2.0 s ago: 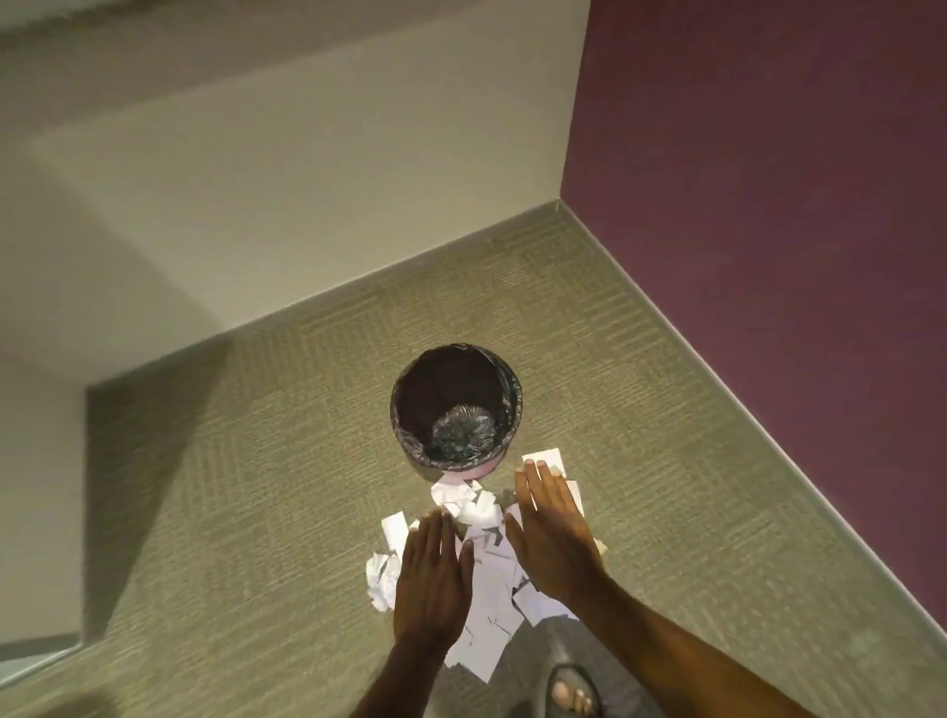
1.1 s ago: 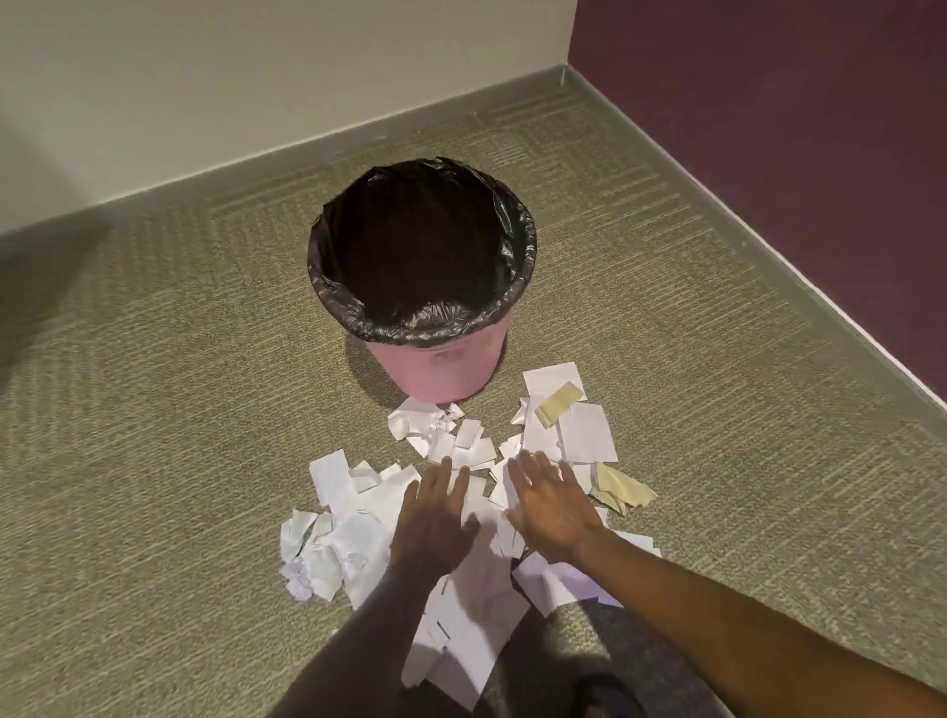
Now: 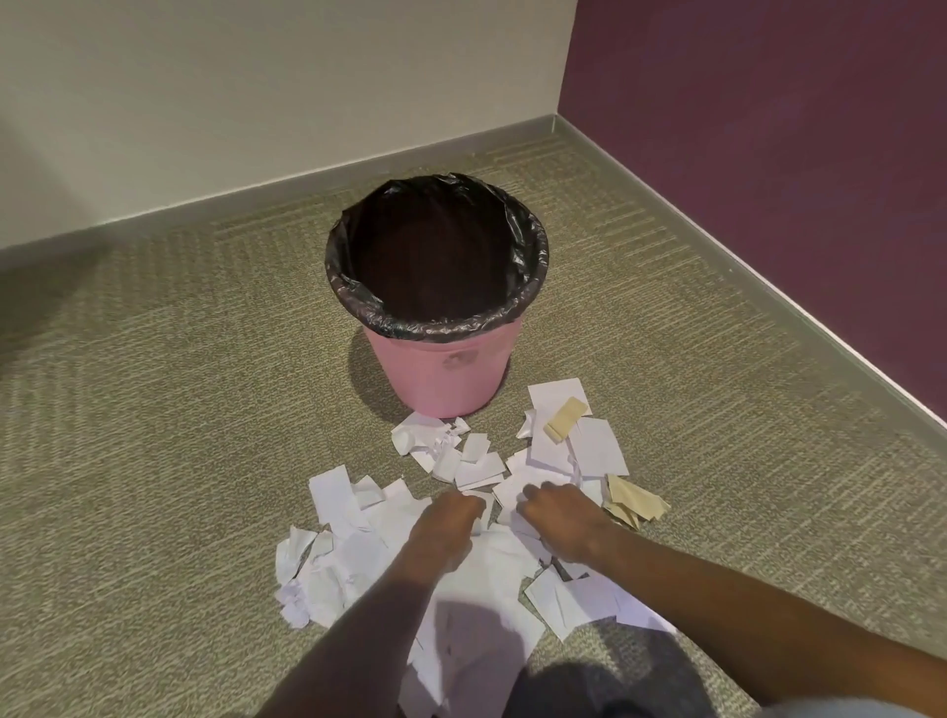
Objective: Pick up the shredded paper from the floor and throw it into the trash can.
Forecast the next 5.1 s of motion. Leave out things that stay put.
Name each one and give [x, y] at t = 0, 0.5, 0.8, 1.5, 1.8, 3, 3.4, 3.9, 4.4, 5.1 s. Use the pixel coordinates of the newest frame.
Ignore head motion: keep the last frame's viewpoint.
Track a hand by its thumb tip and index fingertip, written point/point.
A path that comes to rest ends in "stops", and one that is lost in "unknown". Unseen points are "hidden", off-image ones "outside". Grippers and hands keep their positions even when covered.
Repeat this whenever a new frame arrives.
handful of white paper pieces: [482, 515] [476, 514] [477, 512] [457, 482] [453, 483] [416, 240] hidden hidden hidden hidden
handful of white paper pieces: hidden hidden [516, 498] [524, 489] [515, 499] [474, 235] hidden hidden hidden hidden
bunch of small white paper scraps: [428, 440] [428, 440] [428, 440] [428, 440] [428, 440] [428, 440] [428, 440] [428, 440] [437, 446] [450, 453]
left hand: [456, 530]/[474, 519] [468, 577]/[482, 529] [462, 542]/[475, 527] [429, 466]/[426, 454] [418, 481]/[412, 483] [391, 234]/[375, 213] [395, 229]/[388, 261] [412, 459]/[400, 427] [453, 480]/[437, 424] [441, 461]/[436, 456]
right hand: [549, 521]/[530, 503] [552, 517]/[521, 491] [557, 506]/[537, 504] [540, 518]/[524, 471] [543, 501]/[525, 486] [498, 231]/[487, 226] [480, 288]/[472, 303] [486, 470]/[490, 450] [483, 488]/[463, 442] [479, 471]/[481, 462]

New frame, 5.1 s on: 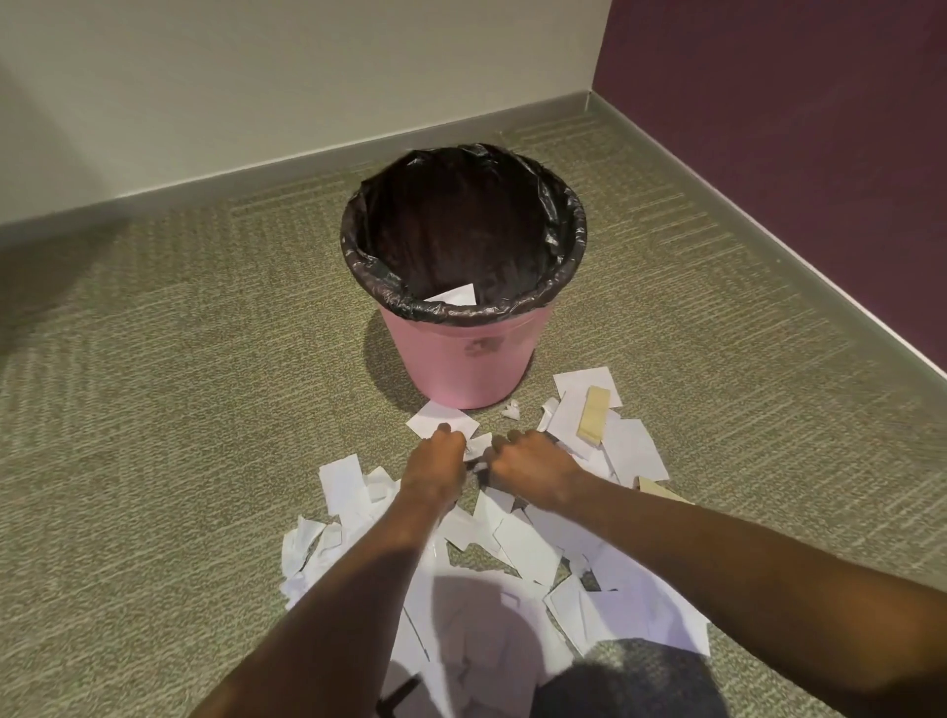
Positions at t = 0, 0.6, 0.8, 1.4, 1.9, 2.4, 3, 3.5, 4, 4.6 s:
bunch of small white paper scraps: [468, 447] [447, 317] [418, 190] hidden hidden hidden hidden hidden hidden hidden
bunch of small white paper scraps: [488, 454] [479, 321] [462, 124] hidden hidden hidden hidden hidden hidden hidden
few white paper squares: [442, 420] [442, 420] [442, 420] [442, 420] [442, 420] [455, 434] [454, 434] [454, 429] [450, 435] [444, 335]
tan paper strip with white scraps: [593, 415] [593, 415] [593, 415] [593, 415] [593, 415] [593, 415] [581, 405] [548, 421] [537, 420] [503, 370]
left hand: [458, 456]/[453, 450] [441, 353]/[430, 357] [407, 238]/[396, 252] [435, 250]/[423, 229] [453, 478]/[428, 452] [460, 489]/[449, 411] [454, 460]/[444, 415] [456, 456]/[435, 421] [432, 447]/[436, 442] [406, 328]/[398, 344]
right hand: [499, 469]/[501, 458] [506, 290]/[506, 293] [521, 153]/[524, 157] [520, 309]/[531, 333] [536, 437]/[509, 400] [530, 449]/[514, 435] [540, 455]/[560, 413] [569, 441]/[553, 436] [567, 439]/[546, 431] [549, 379]/[508, 389]

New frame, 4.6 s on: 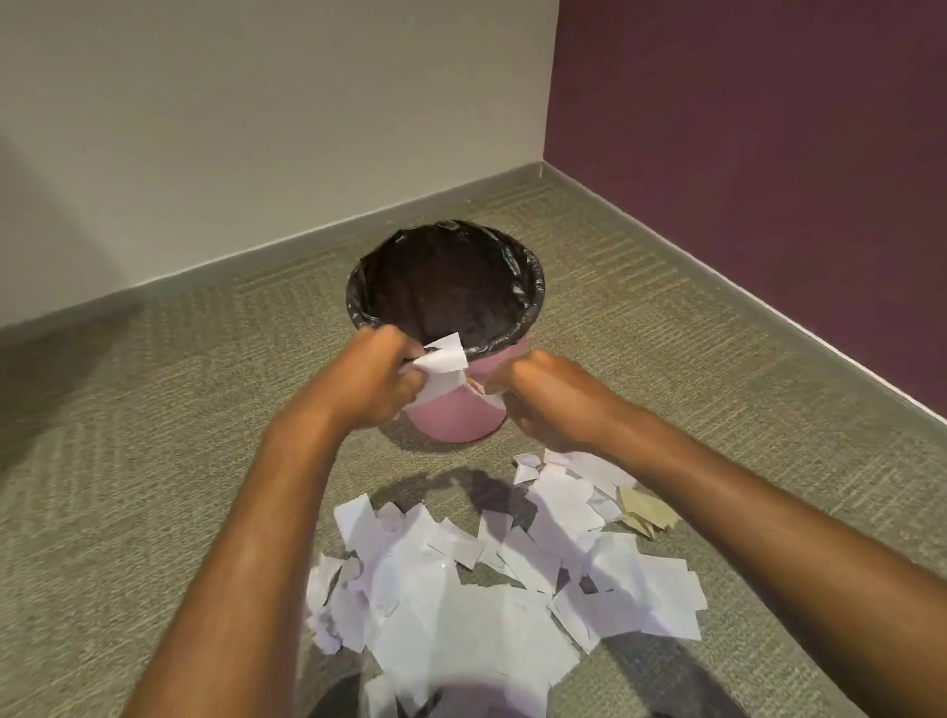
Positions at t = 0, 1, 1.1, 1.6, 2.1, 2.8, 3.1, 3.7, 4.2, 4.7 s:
large handful of white paper pieces: hidden hidden hidden hidden [448, 581] [465, 557] [439, 479] [418, 265] [432, 292] hidden
handful of white paper pieces: hidden [497, 550] [497, 550] [497, 550] [493, 546] [518, 518] [514, 463] [476, 278] hidden hidden
left hand: [408, 368]/[403, 381] [390, 321]/[386, 331] [398, 403]/[399, 417] [439, 651]/[445, 551] [432, 619]/[447, 593] [446, 536]/[436, 534] [431, 458]/[413, 462] [401, 235]/[400, 226] [457, 296]/[428, 266] [518, 393]/[509, 392]
right hand: [523, 397]/[492, 407] [480, 346]/[490, 352] [506, 401]/[508, 411] [538, 575]/[496, 519] [532, 563]/[497, 539] [523, 495]/[507, 493] [516, 425]/[500, 414] [494, 261]/[479, 244] [489, 288]/[485, 271] [590, 427]/[585, 411]

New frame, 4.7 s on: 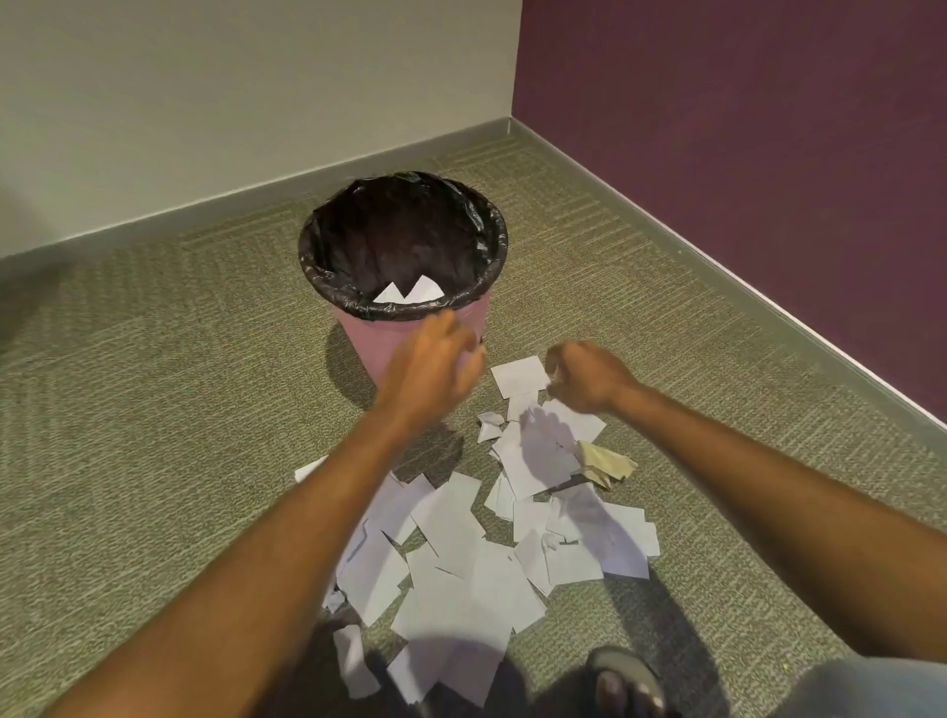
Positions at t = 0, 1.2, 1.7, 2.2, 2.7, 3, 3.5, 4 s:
handful of white paper pieces: [511, 444] [521, 449] [526, 465] [501, 455] [355, 315] [322, 232] [380, 244] hidden
crumpled tan paper with white pieces: [605, 465] [555, 464] [567, 461] [558, 435] [440, 264] [416, 245] [429, 254] hidden
left hand: [480, 348]/[471, 348] [517, 480]/[515, 438] [498, 475]/[504, 459] [483, 441]/[486, 430] [327, 311]/[316, 298] [314, 237]/[286, 218] [375, 250]/[345, 207] [500, 360]/[482, 379]
right hand: [551, 383]/[547, 369] [578, 477]/[554, 450] [576, 469]/[565, 460] [579, 410]/[567, 397] [457, 229]/[447, 224] [421, 218]/[414, 201] [409, 219]/[421, 195] [527, 303]/[528, 299]

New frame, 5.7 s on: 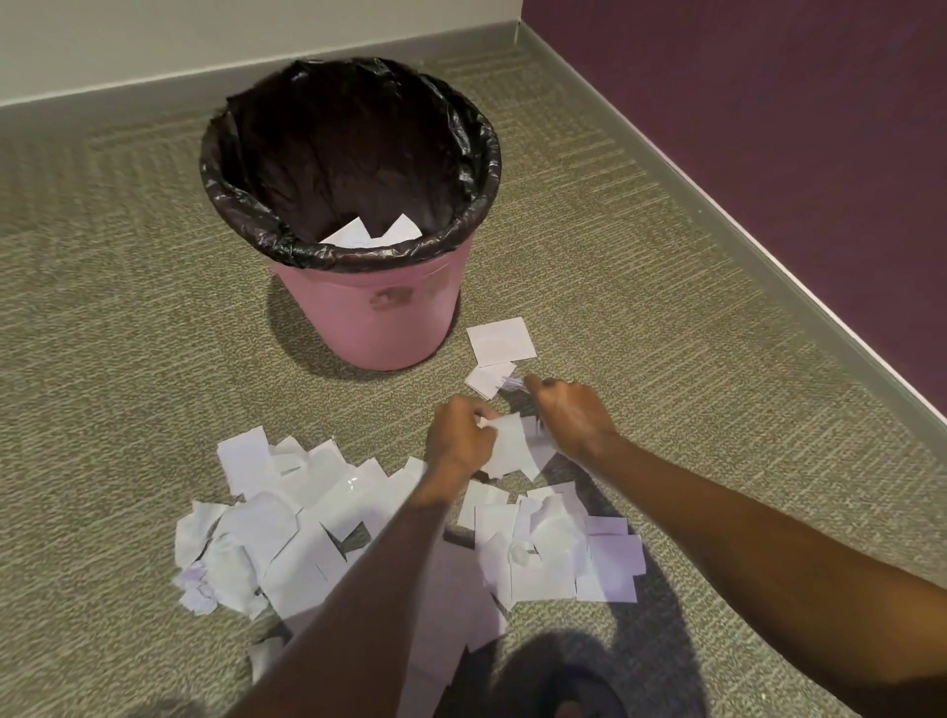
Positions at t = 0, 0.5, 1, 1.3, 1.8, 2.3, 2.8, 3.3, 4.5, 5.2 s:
handful of white paper pieces: [506, 444] [461, 336] [272, 131] [307, 153] hidden hidden hidden hidden hidden hidden
handful of white paper pieces: [516, 386] [549, 304] [352, 18] [320, 121] hidden hidden hidden hidden hidden hidden
few white paper scraps: hidden [536, 451] [536, 451] [536, 451] [536, 451] [536, 451] [536, 451] [540, 456] [350, 219] hidden
pair of white paper squares: [499, 349] [499, 349] [499, 349] [499, 349] [499, 349] [499, 349] [489, 356] [496, 362] [494, 147] hidden
left hand: [486, 430]/[493, 416] [433, 312]/[440, 297] [249, 131]/[248, 99] [293, 141]/[266, 101] [252, 126]/[256, 128] [499, 460]/[490, 439] [587, 547]/[547, 459] [527, 500]/[544, 465] [379, 201]/[373, 178] [217, 357]/[203, 327]
right hand: [547, 412]/[536, 391] [588, 331]/[566, 292] [478, 92]/[438, 51] [412, 136]/[381, 99] [385, 69]/[404, 65] [507, 354]/[514, 314] [492, 406]/[465, 331] [490, 390]/[478, 360] [527, 113]/[473, 54] [375, 350]/[358, 352]

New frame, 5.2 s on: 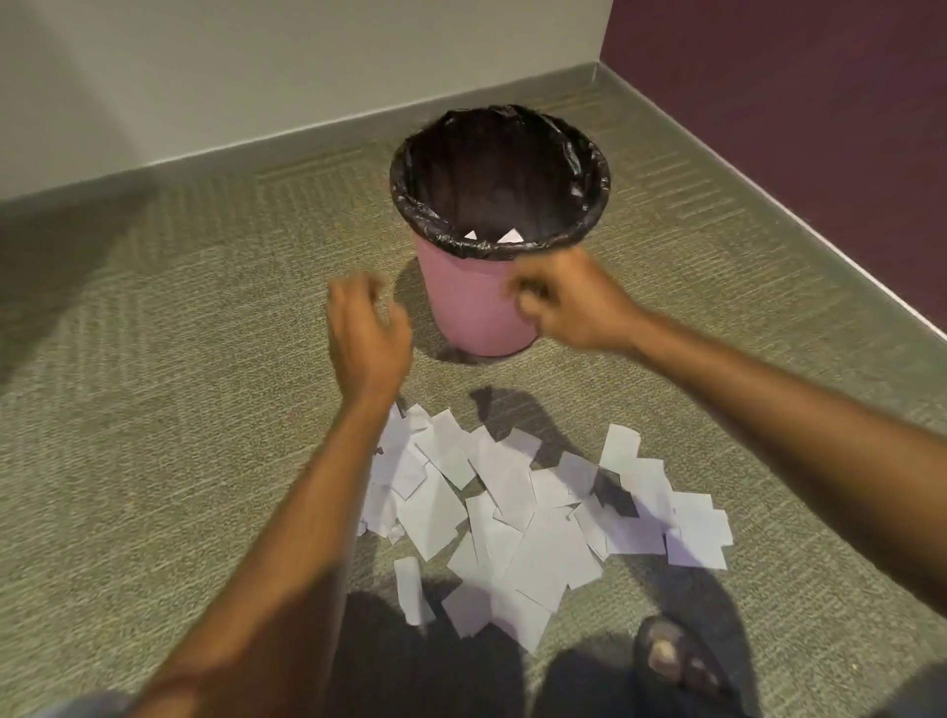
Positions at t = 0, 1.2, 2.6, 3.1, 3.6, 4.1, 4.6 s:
handful of crumpled white paper: hidden [435, 477] [443, 447] [454, 128] [472, 209] [471, 231] [471, 231]
handful of folded white paper: hidden [495, 469] [535, 418] [542, 146] [515, 176] hidden hidden
left hand: [402, 321]/[394, 299] [439, 518]/[441, 477] [426, 450]/[430, 461] [456, 138]/[444, 116] [499, 169]/[472, 132] [380, 409]/[359, 377] [432, 534]/[393, 444]
right hand: [521, 315]/[508, 317] [526, 481]/[502, 461] [541, 426]/[525, 410] [546, 171]/[530, 154] [500, 201]/[512, 142] [478, 360]/[478, 353] [472, 480]/[415, 414]

